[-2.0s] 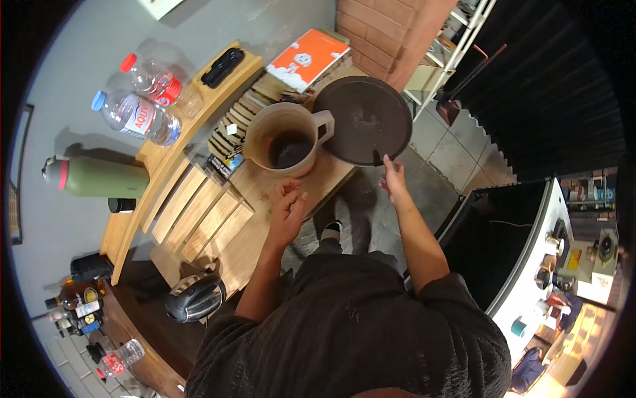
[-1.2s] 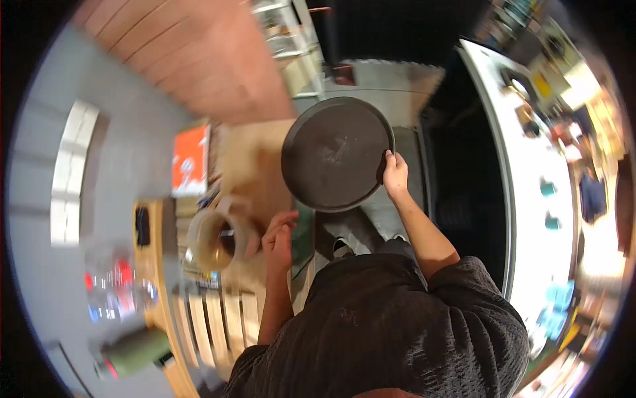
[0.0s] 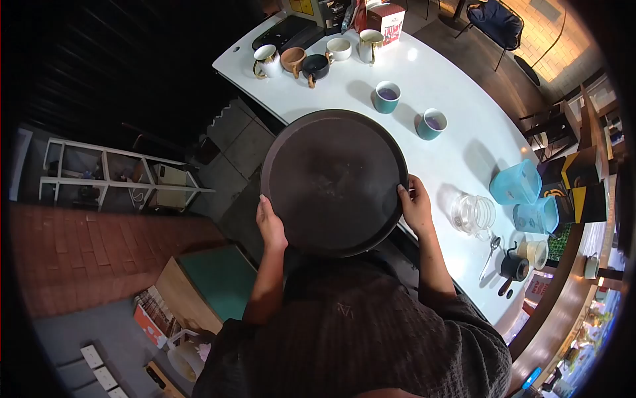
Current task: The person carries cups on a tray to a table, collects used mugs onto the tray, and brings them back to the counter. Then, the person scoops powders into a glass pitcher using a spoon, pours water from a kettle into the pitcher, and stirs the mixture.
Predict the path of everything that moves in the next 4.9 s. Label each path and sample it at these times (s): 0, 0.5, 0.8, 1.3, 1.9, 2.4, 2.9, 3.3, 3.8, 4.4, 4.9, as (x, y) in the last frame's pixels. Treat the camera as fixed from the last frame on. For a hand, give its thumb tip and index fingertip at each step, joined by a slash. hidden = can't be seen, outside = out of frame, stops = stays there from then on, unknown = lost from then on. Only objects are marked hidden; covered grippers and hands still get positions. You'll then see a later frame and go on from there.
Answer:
round dark serving tray: (334, 183) (319, 159) (317, 157) (319, 157) (336, 152) (346, 150) (345, 149) (347, 149) (347, 149) (357, 141) (357, 141)
teal cup with white interior: (387, 98) (387, 98) (387, 98) (386, 95) (370, 95) (352, 112) (349, 99) (345, 91) stops
teal cup with white interior: (431, 124) (431, 124) (431, 124) (431, 124) (431, 124) (431, 124) (431, 124) (431, 124) (436, 123) (364, 143) (352, 149)
left hand: (261, 197)/(270, 193) (255, 161)/(264, 162) (253, 153)/(265, 154) (257, 164)/(261, 162) (280, 168)/(276, 164) (293, 169)/(286, 165) (293, 168)/(286, 164) (293, 168)/(286, 163) (293, 169)/(287, 166) (308, 161)/(303, 162) (309, 163)/(305, 163)
right hand: (403, 187)/(404, 177) (379, 174)/(390, 157) (368, 135)/(397, 124) (370, 98)/(399, 95) (360, 109)/(386, 96) (347, 130)/(370, 112) (348, 121)/(372, 104) (418, 116)/(454, 113) (417, 114)/(442, 118) (344, 148)/(369, 130) (339, 163)/(362, 126)

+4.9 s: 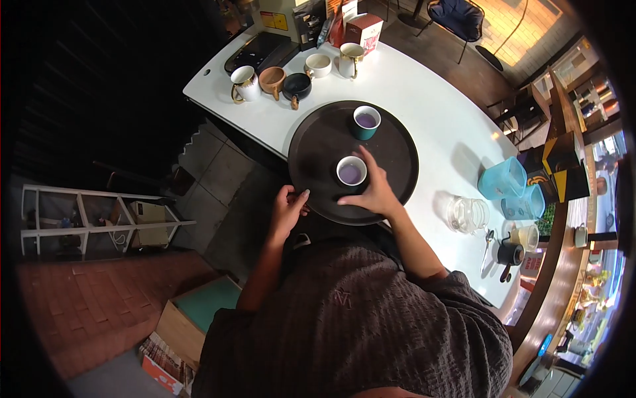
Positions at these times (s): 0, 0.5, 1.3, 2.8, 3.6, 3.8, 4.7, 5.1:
round dark serving tray: (353, 163) (352, 163) (337, 198) (120, 143) (135, 68) (149, 53) outside outside
teal cup with white interior: (366, 122) (366, 122) (348, 166) (81, 113) (115, 43) (130, 28) outside outside
teal cup with white interior: (351, 172) (351, 172) (324, 212) (107, 162) (123, 75) (138, 58) outside outside
left hand: (308, 192)/(301, 192) (306, 189)/(298, 187) (279, 228)/(264, 228) (103, 169)/(103, 169) (122, 73)/(124, 74) (138, 54)/(141, 53) outside outside
right hand: (344, 191)/(362, 150) (396, 131)/(403, 122) (395, 155)/(396, 152) (137, 105)/(141, 105) (154, 50)/(160, 51) (167, 40)/(172, 41) (214, 0)/(220, 2) outside

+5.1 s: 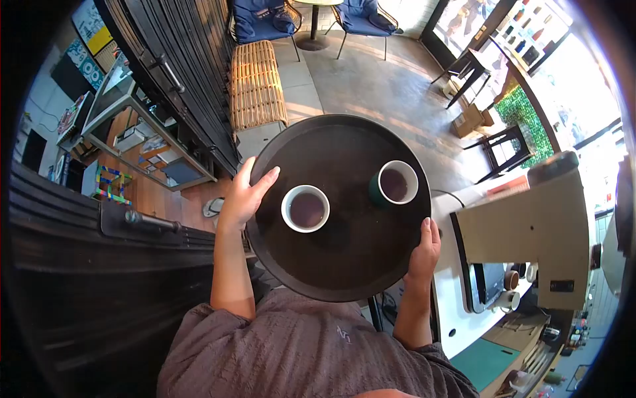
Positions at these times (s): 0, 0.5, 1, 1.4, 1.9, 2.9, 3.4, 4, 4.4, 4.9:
round dark serving tray: (338, 207) (308, 123) (337, 53) (341, 23) (341, 1) outside outside outside outside outside
teal cup with white interior: (395, 183) (347, 93) (366, 43) (365, 17) outside outside outside outside outside outside
teal cup with white interior: (305, 209) (275, 127) (310, 58) (321, 28) (326, 5) outside outside outside outside outside
left hand: (276, 169)/(272, 160) (249, 99)/(250, 99) (290, 40)/(299, 43) (305, 15)/(312, 18) outside outside outside outside outside outside
right hand: (430, 219)/(420, 212) (387, 120)/(382, 122) (396, 63)/(391, 66) (386, 28)/(383, 31) (372, 2)/(372, 5) outside outside outside stops

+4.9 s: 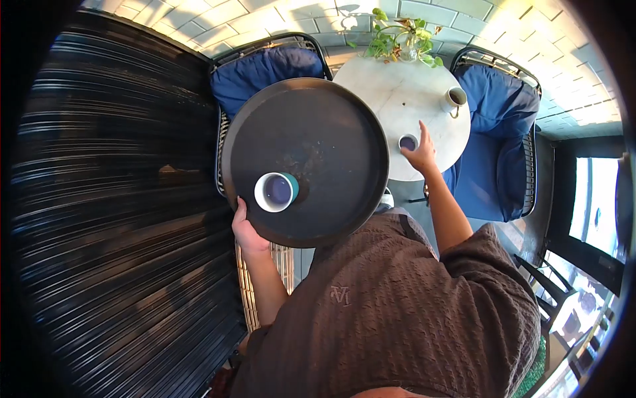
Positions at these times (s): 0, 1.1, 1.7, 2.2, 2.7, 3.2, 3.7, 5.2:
round dark serving tray: (305, 162) (306, 162) (253, 182) (276, 208) (283, 213) (281, 194) (253, 297) outside
teal cup with white interior: (276, 191) (325, 130) (359, 89) (355, 87) (353, 87) (350, 93) stops
left hand: (240, 198)/(253, 184) (245, 170)/(261, 164) (209, 217)/(220, 207) (237, 254)/(245, 243) (246, 262)/(253, 249) (241, 260)/(245, 244) (259, 348)/(255, 335) outside
right hand: (404, 144)/(420, 124) (307, 148)/(335, 110) (349, 97)/(365, 80) (348, 96)/(359, 78) (346, 98)/(357, 78) (320, 122)/(321, 121) (259, 215)/(269, 226) outside

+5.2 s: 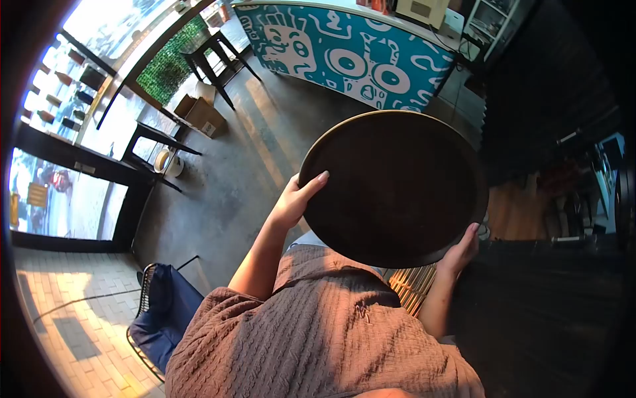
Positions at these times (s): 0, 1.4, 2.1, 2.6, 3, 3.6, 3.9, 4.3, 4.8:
round dark serving tray: (394, 189) (291, 16) (212, 24) (186, 40) (181, 44) (188, 51) (195, 62) (194, 86) (162, 135)
cream ceramic mug: hidden hidden hidden (182, 5) (182, 5) (173, 9) (165, 24) (167, 65) (152, 135)
left hand: (323, 173)/(331, 172) (247, 28)/(255, 29) (190, 42)/(194, 43) (172, 51)/(174, 54) (176, 45)/(177, 56) (193, 46)/(195, 56) (203, 56)/(206, 68) (204, 79)/(203, 90) (161, 128)/(162, 135)
right hand: (478, 223)/(467, 213) (339, 4)/(333, 11) outside/(235, 5) (190, 1)/(192, 1) (183, 5)/(184, 7) (177, 6)/(178, 9) (171, 18)/(171, 21) (169, 58)/(173, 58) (155, 131)/(158, 130)

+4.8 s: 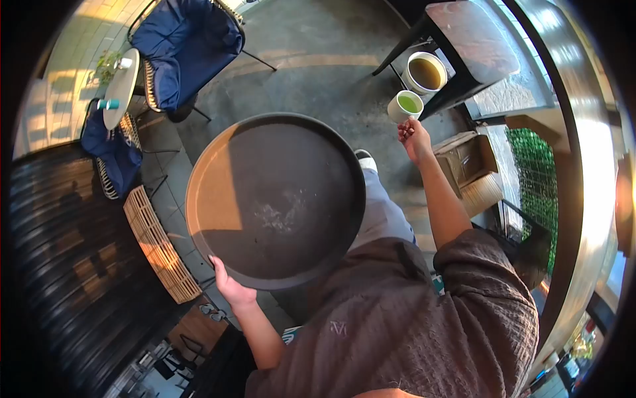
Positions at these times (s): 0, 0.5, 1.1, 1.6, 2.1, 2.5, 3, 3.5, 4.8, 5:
round dark serving tray: (275, 201) (276, 120) (282, 113) (289, 123) (285, 172) (328, 224) (450, 283) (500, 321) (369, 308) (314, 286)
cream ceramic mug: (405, 107) (429, 66) (442, 62) (418, 72) (403, 95) (357, 228) (489, 268) (519, 307) (405, 291) (335, 263)
wide white ceramic mug: (550, 365) (550, 365) (550, 365) (550, 365) (550, 365) (550, 365) (550, 365) (550, 365) (560, 341) (529, 282)
left hand: (212, 258)/(222, 238) (202, 155)/(216, 143) (216, 135)/(230, 130) (220, 152)/(235, 146) (217, 205)/(234, 192) (234, 231)/(259, 220) (374, 293)/(394, 278) (484, 340)/(487, 328) (288, 334)/(302, 320) (239, 318)/(250, 301)
right hand: (412, 116)/(408, 125) (425, 67)/(422, 68) (438, 65)/(449, 71) (421, 77)/(418, 80) (427, 129)/(414, 149) (383, 257)/(368, 265) (531, 336)/(526, 328) (544, 371)/(538, 372) (551, 359)/(548, 355) (531, 303)/(524, 299)

